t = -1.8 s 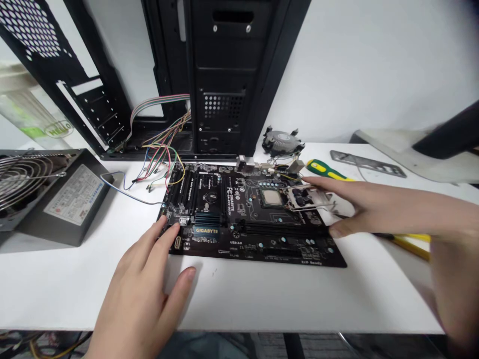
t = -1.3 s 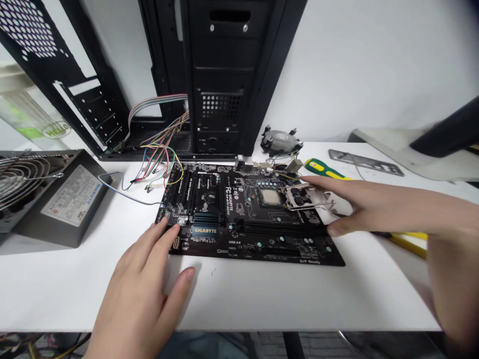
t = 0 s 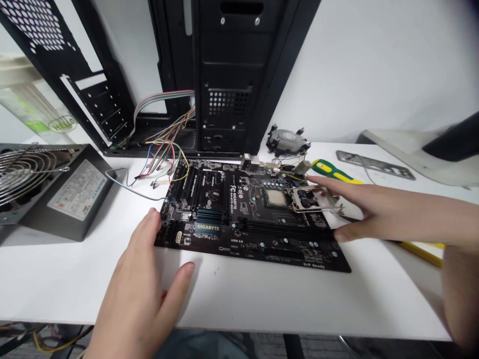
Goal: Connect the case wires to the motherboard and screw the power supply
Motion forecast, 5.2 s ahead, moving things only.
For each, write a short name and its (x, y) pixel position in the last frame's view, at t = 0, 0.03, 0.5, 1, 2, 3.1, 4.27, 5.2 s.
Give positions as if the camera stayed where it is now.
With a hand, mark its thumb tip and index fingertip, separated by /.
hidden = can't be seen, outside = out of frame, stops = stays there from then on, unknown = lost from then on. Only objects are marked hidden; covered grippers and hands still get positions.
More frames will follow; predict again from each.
bundle of coloured case wires: (163, 158) (163, 158) (163, 158) (163, 158) (163, 158) (163, 158) (160, 152) (136, 156)
left hand: (182, 260)/(156, 210) (182, 260)/(155, 210) (160, 259)/(99, 219) (158, 258)/(100, 221) (185, 262)/(148, 211) (159, 269)/(153, 225) (145, 167)/(142, 170) (134, 233)/(140, 236)

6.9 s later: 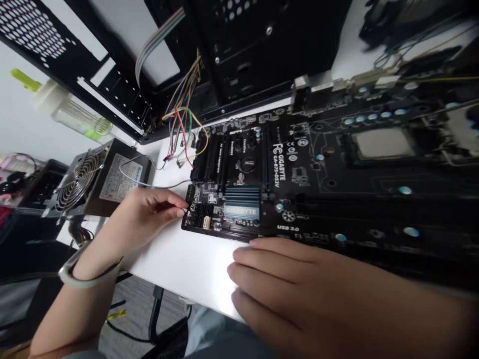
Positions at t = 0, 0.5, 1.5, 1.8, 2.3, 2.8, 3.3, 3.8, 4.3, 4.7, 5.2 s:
bundle of coloured case wires: (180, 128) (184, 126) (185, 125) (185, 126) (185, 130) (183, 131) (182, 134) stops
left hand: (184, 210)/(186, 213) (182, 210)/(184, 215) (184, 213)/(186, 215) (182, 212)/(185, 214) (185, 216)/(187, 222) (182, 221)/(186, 223) (183, 224)/(189, 225) (182, 223)/(190, 226) (183, 224)/(190, 227) (182, 230)/(191, 228) (189, 241)/(193, 232)
right hand: (256, 313)/(250, 310) (256, 318)/(251, 316) (251, 318)/(239, 306) (250, 320)/(235, 303) (249, 351)/(220, 273) outside/(215, 267) (240, 340)/(216, 267) (245, 328)/(218, 268) (242, 330)/(216, 263) stops

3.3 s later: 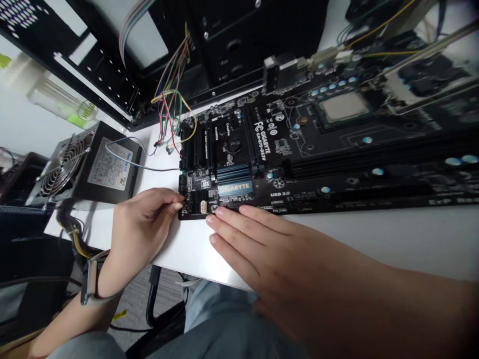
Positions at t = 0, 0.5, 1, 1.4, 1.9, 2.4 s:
bundle of coloured case wires: (171, 110) (170, 110) (172, 110) (170, 110) (170, 112) (161, 112)
left hand: (175, 201)/(181, 203) (174, 201)/(182, 204) (175, 202)/(182, 205) (174, 206)/(183, 204) (181, 215)/(185, 208) (179, 216)/(183, 205)
right hand: (230, 296)/(208, 237) (234, 283)/(210, 237) (231, 285)/(208, 233) (233, 284)/(207, 234) (234, 288)/(209, 236) (240, 293)/(208, 238)

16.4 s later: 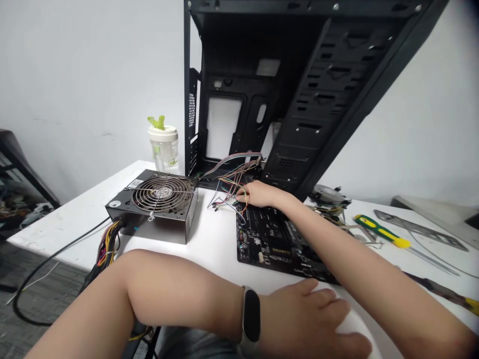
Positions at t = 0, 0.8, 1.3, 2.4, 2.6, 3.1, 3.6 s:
bundle of coloured case wires: (234, 186) (256, 182) (256, 182) (256, 182) (256, 182) hidden hidden
power supply with fan grille: (156, 202) (156, 202) (156, 202) (177, 230) (191, 236) (208, 243) (212, 244)
green and yellow screwdriver: (392, 238) (392, 238) (392, 238) (338, 154) (307, 123) (207, 126) (205, 134)
left hand: outside/(354, 342) (370, 343)/(392, 257) unknown
right hand: (237, 199)/(237, 202) (430, 147)/(383, 124) (402, 241)/(391, 232) (330, 167)/(337, 130) (290, 143)/(291, 99) (197, 129)/(202, 103) (192, 131)/(199, 124)

